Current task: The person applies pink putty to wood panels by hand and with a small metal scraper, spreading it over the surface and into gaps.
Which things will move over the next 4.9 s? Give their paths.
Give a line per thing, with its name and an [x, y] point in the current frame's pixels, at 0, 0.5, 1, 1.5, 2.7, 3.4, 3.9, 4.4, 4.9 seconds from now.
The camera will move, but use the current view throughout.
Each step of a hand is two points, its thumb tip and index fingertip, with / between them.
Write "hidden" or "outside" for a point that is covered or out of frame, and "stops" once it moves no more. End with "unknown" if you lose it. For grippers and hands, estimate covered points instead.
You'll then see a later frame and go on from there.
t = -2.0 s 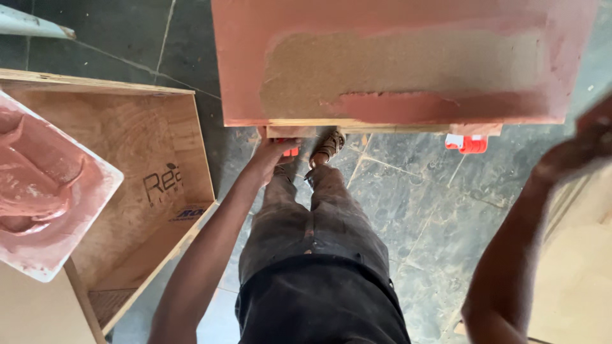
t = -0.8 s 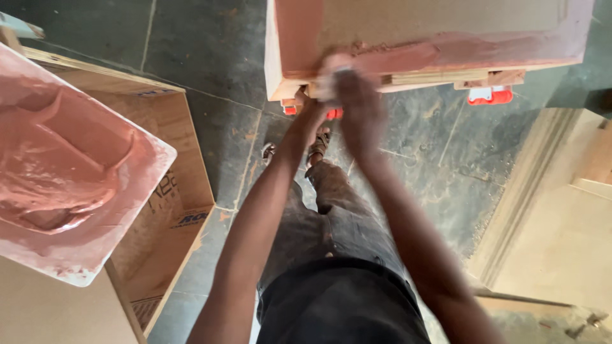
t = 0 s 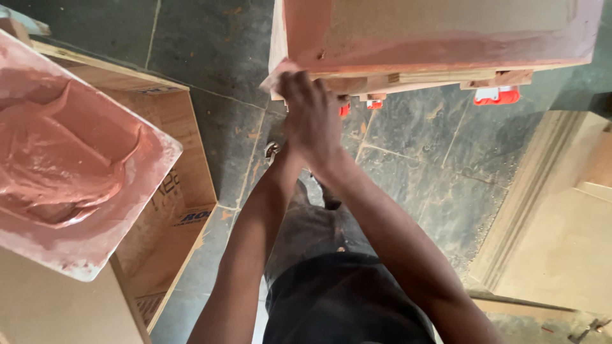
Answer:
small metal scraper: [279, 78] [391, 41] [481, 35] [267, 58] [608, 37] outside outside outside [358, 20]
left hand: [353, 90]/[314, 77] [353, 90]/[313, 82] [357, 92]/[327, 80] [352, 95]/[323, 76] outside outside outside outside outside
right hand: [301, 93]/[288, 67] [402, 47]/[399, 11] [483, 47]/[467, 24] [280, 78]/[271, 54] outside/[610, 35] outside outside [422, 9]/outside [372, 46]/[375, 5]

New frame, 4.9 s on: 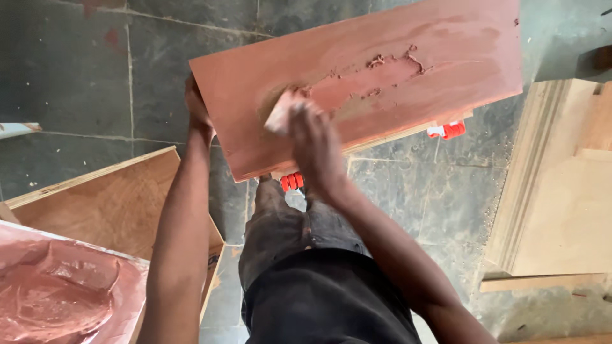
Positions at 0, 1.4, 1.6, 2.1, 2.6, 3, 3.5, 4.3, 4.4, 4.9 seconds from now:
small metal scraper: [285, 112] [395, 158] [457, 147] [516, 21] [330, 142] [474, 57] [281, 156] [400, 99] [426, 87] [252, 156]
left hand: [209, 58]/[228, 57] [192, 57]/[222, 51] [196, 53]/[220, 49] [191, 58]/[217, 59] [193, 63]/[221, 63] [202, 58]/[226, 55] stops
right hand: [304, 129]/[297, 97] [403, 153]/[398, 151] [484, 136]/[467, 134] [522, 24]/[509, 14] [348, 157]/[332, 140] [488, 54]/[480, 40] [305, 172]/[288, 148] [407, 113]/[398, 92] [436, 91]/[425, 76] [279, 168]/[264, 147]

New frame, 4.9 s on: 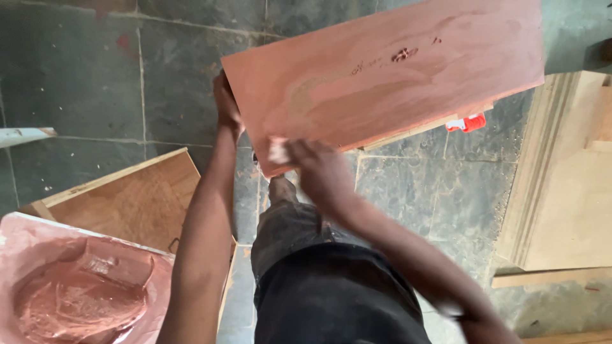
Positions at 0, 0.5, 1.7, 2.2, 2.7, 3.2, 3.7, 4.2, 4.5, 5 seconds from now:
small metal scraper: [278, 150] [266, 145] [353, 56] [440, 54] [288, 62] [285, 169] [306, 162] [346, 79] [281, 164] [314, 152]
left hand: [228, 56]/[250, 54] [225, 58]/[249, 57] [232, 54]/[254, 58] [230, 54]/[254, 54] [237, 59]/[257, 59] [241, 60]/[260, 67] [241, 60]/[258, 67] [239, 59]/[256, 63] [241, 57]/[258, 68] [239, 57]/[260, 63]
right hand: [306, 162]/[290, 141] [285, 150]/[267, 133] [359, 76]/[343, 52] [443, 63]/[432, 48] [303, 65]/[292, 52] [308, 187]/[296, 167] [310, 193]/[301, 172] [360, 90]/[351, 78] [294, 176]/[286, 159] [317, 165]/[311, 143]

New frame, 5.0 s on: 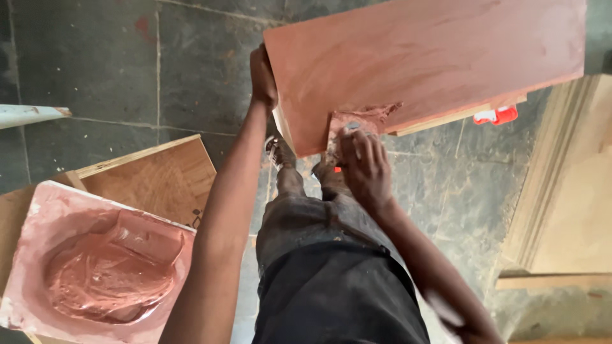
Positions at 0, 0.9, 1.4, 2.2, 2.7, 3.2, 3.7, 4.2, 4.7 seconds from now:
small metal scraper: [348, 134] [380, 156] [424, 101] [305, 176] [321, 134] [353, 96] [305, 142] [324, 68] [293, 85]
left hand: [275, 33]/[294, 41] [277, 36]/[285, 47] [269, 33]/[289, 47] [278, 38]/[288, 46] [275, 38]/[289, 47] [277, 36]/[290, 48] [278, 37]/[292, 51] [287, 41]/[295, 47] [283, 40]/[295, 46]
right hand: [350, 148]/[347, 124] [383, 147]/[380, 144] [430, 116]/[425, 96] [325, 189]/[309, 164] [328, 143]/[318, 125] [363, 112]/[355, 96] [327, 149]/[314, 134] [343, 77]/[324, 60] [313, 88]/[291, 84]

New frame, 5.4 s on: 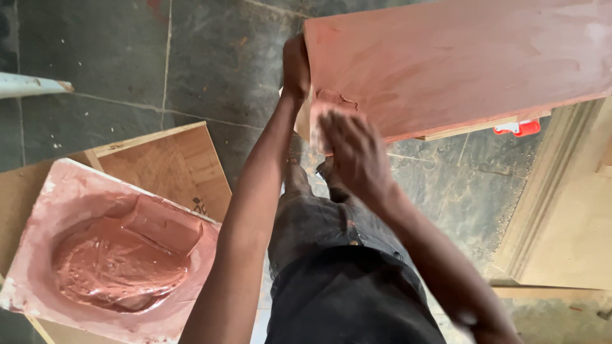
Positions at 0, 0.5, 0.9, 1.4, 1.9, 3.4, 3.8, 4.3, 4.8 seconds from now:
putty-coated wooden cabinet with red casters: [461, 65] [462, 62] [462, 60] [461, 57] [461, 61] [464, 63] [464, 66] [475, 65] [483, 63]
small metal scraper: [325, 126] [329, 90] [325, 159] [312, 140] [322, 53] [367, 150] [323, 148] [448, 126] [475, 116]
left hand: [316, 29]/[324, 39] [314, 26]/[325, 35] [318, 29]/[327, 34] [318, 29]/[324, 27] [306, 26]/[329, 29] [310, 25]/[326, 37] [318, 34]/[326, 36] [308, 29]/[322, 28] [278, 24]/[302, 24]
right hand: [332, 129]/[319, 109] [345, 92]/[333, 81] [347, 160]/[331, 143] [326, 143]/[315, 131] [344, 50]/[329, 40] [382, 151]/[372, 141] [334, 164]/[327, 147] [457, 147]/[452, 125] [464, 123]/[479, 95]

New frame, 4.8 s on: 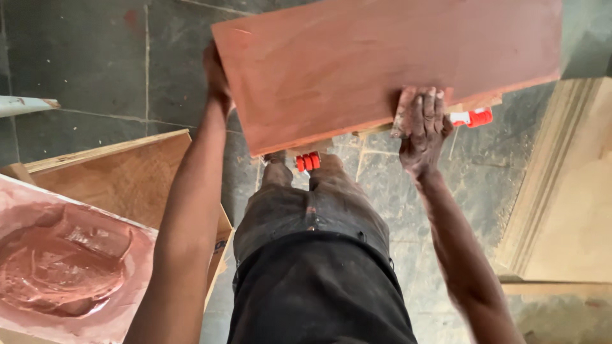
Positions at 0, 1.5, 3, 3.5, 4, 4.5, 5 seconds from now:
putty-coated wooden cabinet with red casters: [392, 57] [384, 58] [406, 33] stops
small metal scraper: [417, 110] [419, 101] [150, 108] [181, 85] outside outside outside
square plastic tub of pink putty: [62, 263] [62, 263] [63, 258] [84, 244] [238, 110] [307, 77] [306, 74]
left hand: [216, 31]/[241, 29] [208, 36]/[235, 31] [201, 207]/[190, 193] [217, 223]/[221, 231] [308, 164]/[308, 167] [316, 151]/[311, 141] [306, 152]/[303, 142]
right hand: [408, 118]/[418, 89] [432, 113]/[414, 95] [161, 111]/[151, 100] [187, 87]/[176, 74] outside outside outside

